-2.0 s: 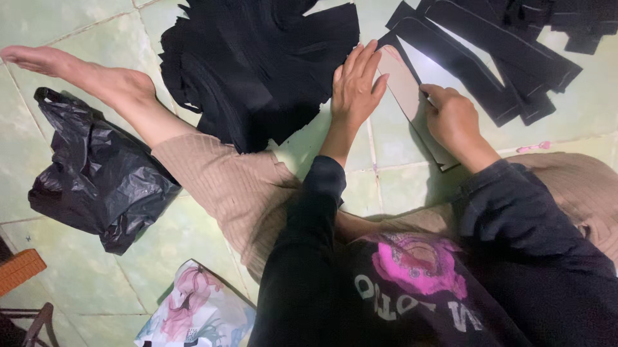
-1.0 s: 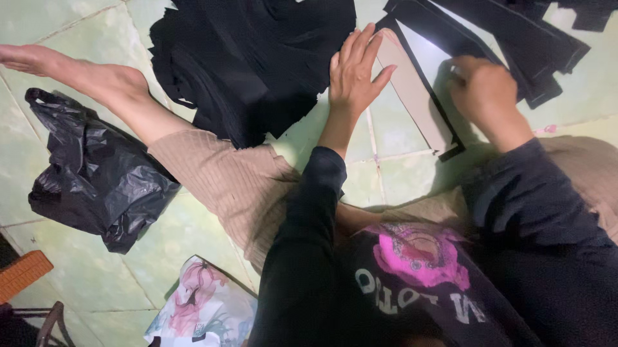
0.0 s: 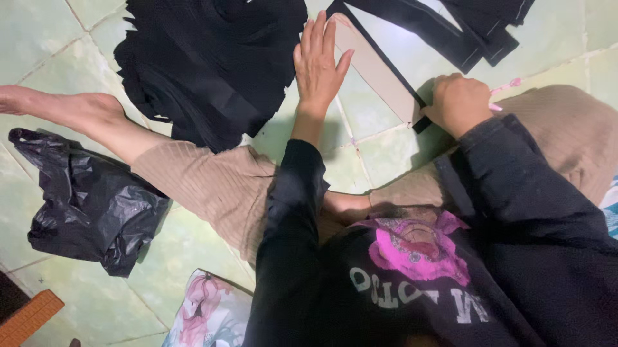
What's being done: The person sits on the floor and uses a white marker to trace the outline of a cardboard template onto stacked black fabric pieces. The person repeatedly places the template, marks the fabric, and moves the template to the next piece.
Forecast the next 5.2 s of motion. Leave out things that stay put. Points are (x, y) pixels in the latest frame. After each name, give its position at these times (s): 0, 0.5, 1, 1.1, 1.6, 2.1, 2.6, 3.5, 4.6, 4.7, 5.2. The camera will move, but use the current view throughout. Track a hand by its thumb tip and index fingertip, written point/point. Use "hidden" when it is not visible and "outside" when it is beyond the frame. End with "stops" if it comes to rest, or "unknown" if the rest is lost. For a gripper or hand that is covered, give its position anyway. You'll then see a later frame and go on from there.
white marker: (483, 103) (437, 42) outside outside outside outside (394, 8) (444, 82) (451, 94) (452, 92) (449, 59)
left hand: (353, 46)/(332, 11) (399, 95)/(356, 36) (399, 89)/(362, 27) (398, 89)/(361, 27) (394, 87)/(360, 26) (397, 85)/(362, 27) (398, 86)/(363, 25) (405, 82)/(397, 48) (420, 102)/(396, 56) (418, 104)/(397, 56) (418, 113)/(408, 60)
right hand: (428, 109)/(446, 92) (425, 88)/(436, 80) outside outside outside outside (391, 7)/(393, 6) (437, 89)/(436, 82) (445, 96)/(450, 89) (446, 92)/(450, 87) (446, 60)/(443, 55)

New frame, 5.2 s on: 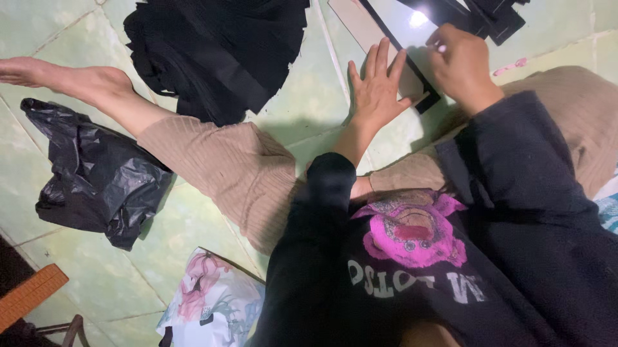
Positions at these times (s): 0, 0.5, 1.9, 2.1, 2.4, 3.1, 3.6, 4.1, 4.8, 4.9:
white marker: (439, 47) hidden (460, 36) (443, 36) (456, 33) (251, 88) (254, 64) (285, 69) (295, 79) (300, 69)
tan cardboard template: (378, 46) (376, 51) (338, 90) (338, 87) (311, 90) (315, 95) stops
black fabric strip: (391, 40) (390, 44) (403, 14) (396, 13) (414, 1) (417, 10) stops
black fabric strip: hidden hidden hidden hidden hidden hidden (216, 56) (226, 57) (227, 65) (238, 62)
left hand: (410, 102)/(402, 49) (409, 104)/(399, 57) (320, 103)/(300, 77) (352, 120)/(343, 85) (326, 105)/(307, 84) (204, 101)/(207, 86) (244, 90)/(233, 76) (270, 82)/(254, 72) (272, 72)/(263, 65) (278, 79)/(282, 70)
right hand: (436, 48)/(434, 44) (415, 62)/(417, 53) (415, 29)/(415, 14) (401, 38)/(391, 29) (410, 27)/(405, 20) (262, 98)/(248, 79) (266, 69)/(254, 59) (286, 78)/(282, 68) (294, 85)/(285, 74) (293, 81)/(284, 60)

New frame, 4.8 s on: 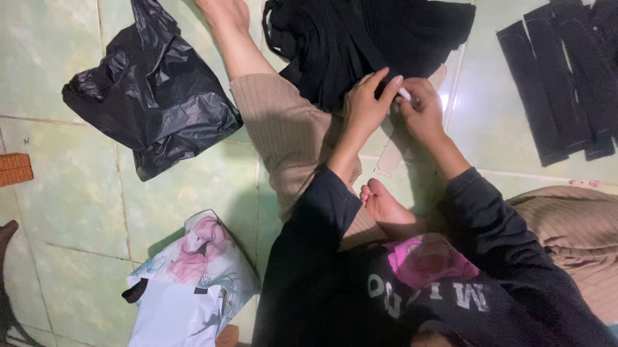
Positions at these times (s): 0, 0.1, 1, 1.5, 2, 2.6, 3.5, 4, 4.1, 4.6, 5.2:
white marker: (406, 94) (420, 89) (523, 147) hidden hidden hidden (515, 127) (489, 135) (483, 137) (456, 145) (456, 147)
tan cardboard template: (411, 121) (411, 121) (411, 121) (411, 121) (411, 121) (411, 121) (420, 112) (423, 123) (424, 123) (438, 128) (443, 130)
black fabric strip: (532, 94) (532, 94) (532, 94) (537, 90) (545, 105) hidden hidden hidden hidden hidden hidden
black fabric strip: (368, 50) (381, 54) (490, 153) (490, 153) (490, 153) (490, 153) (505, 132) (502, 135) (503, 135) (492, 133) (492, 133)
bunch of marked black fabric strips: (576, 79) (576, 79) (576, 79) (562, 97) (561, 110) hidden hidden hidden hidden hidden hidden
left hand: (398, 78)/(387, 67) (401, 87)/(400, 81) (456, 142)/(455, 104) (452, 161)/(472, 123) (443, 163)/(462, 127) (448, 159)/(470, 123) (425, 146)/(421, 112) (416, 145)/(410, 118) (418, 146)/(410, 120) (440, 138)/(427, 121) (447, 140)/(446, 138)
right hand: (401, 100)/(400, 85) (405, 96)/(410, 74) (530, 159)/(527, 150) (544, 137)/outside (598, 132)/(614, 100) outside (498, 136)/(511, 117) (487, 148)/(486, 133) (488, 154)/(485, 140) (448, 149)/(448, 136) (445, 155)/(453, 136)

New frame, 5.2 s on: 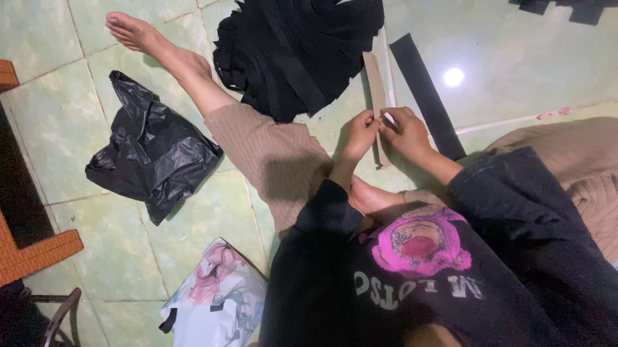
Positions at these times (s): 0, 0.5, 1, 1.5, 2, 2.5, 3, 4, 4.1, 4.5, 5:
white marker: (391, 120) (444, 81) (440, 93) (447, 98) (436, 101) (432, 99) (430, 100) stops
tan cardboard template: (377, 110) (425, 69) (410, 98) (421, 98) (414, 100) (411, 98) stops
left hand: (383, 117)/(385, 116) (384, 113)/(379, 100) (398, 111)/(392, 82) (389, 97)/(384, 68) (390, 102)/(386, 71) (393, 105)/(389, 71) (393, 107)/(388, 75) stops
right hand: (385, 130)/(386, 112) (432, 93)/(432, 80) (434, 103)/(431, 83) (444, 109)/(437, 87) (434, 111)/(428, 89) (431, 106)/(423, 87) (430, 109)/(422, 88) stops

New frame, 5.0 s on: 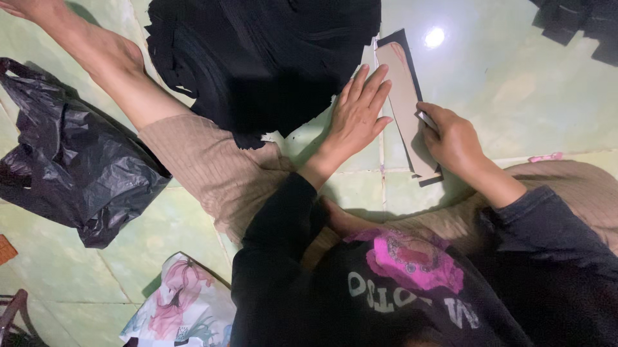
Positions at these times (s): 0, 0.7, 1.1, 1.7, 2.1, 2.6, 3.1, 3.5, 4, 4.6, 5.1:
right hand: (427, 127)/(421, 103) (426, 131)/(419, 104) (427, 134)/(419, 105) (422, 135)/(420, 104) (423, 136)/(419, 105) (421, 137)/(419, 107) (420, 141)/(419, 107) stops

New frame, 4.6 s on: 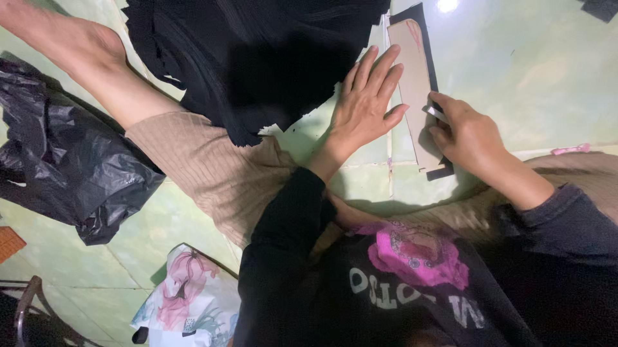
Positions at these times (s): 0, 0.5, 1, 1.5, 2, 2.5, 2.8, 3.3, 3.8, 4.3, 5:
tan cardboard template: (416, 95) (415, 96) (414, 96) (412, 98) (412, 98) (413, 98) (414, 100) (413, 100) (412, 106) (430, 107) (414, 78)
left hand: (405, 106)/(398, 66) (405, 105)/(398, 66) (404, 102)/(397, 66) (404, 102)/(397, 65) (404, 102)/(397, 65) (404, 101)/(398, 66) (405, 101)/(398, 65) (406, 100)/(398, 64) (403, 104)/(396, 71) (393, 177)/(394, 143) (393, 166)/(390, 131)
right hand: (435, 130)/(433, 94) (435, 132)/(433, 94) (432, 135)/(432, 96) (431, 137)/(430, 100) (431, 138)/(430, 100) (431, 138)/(430, 101) (432, 141)/(431, 103) (432, 141)/(430, 103) (433, 140)/(429, 105) (458, 129)/(447, 104) (424, 106)/(437, 90)

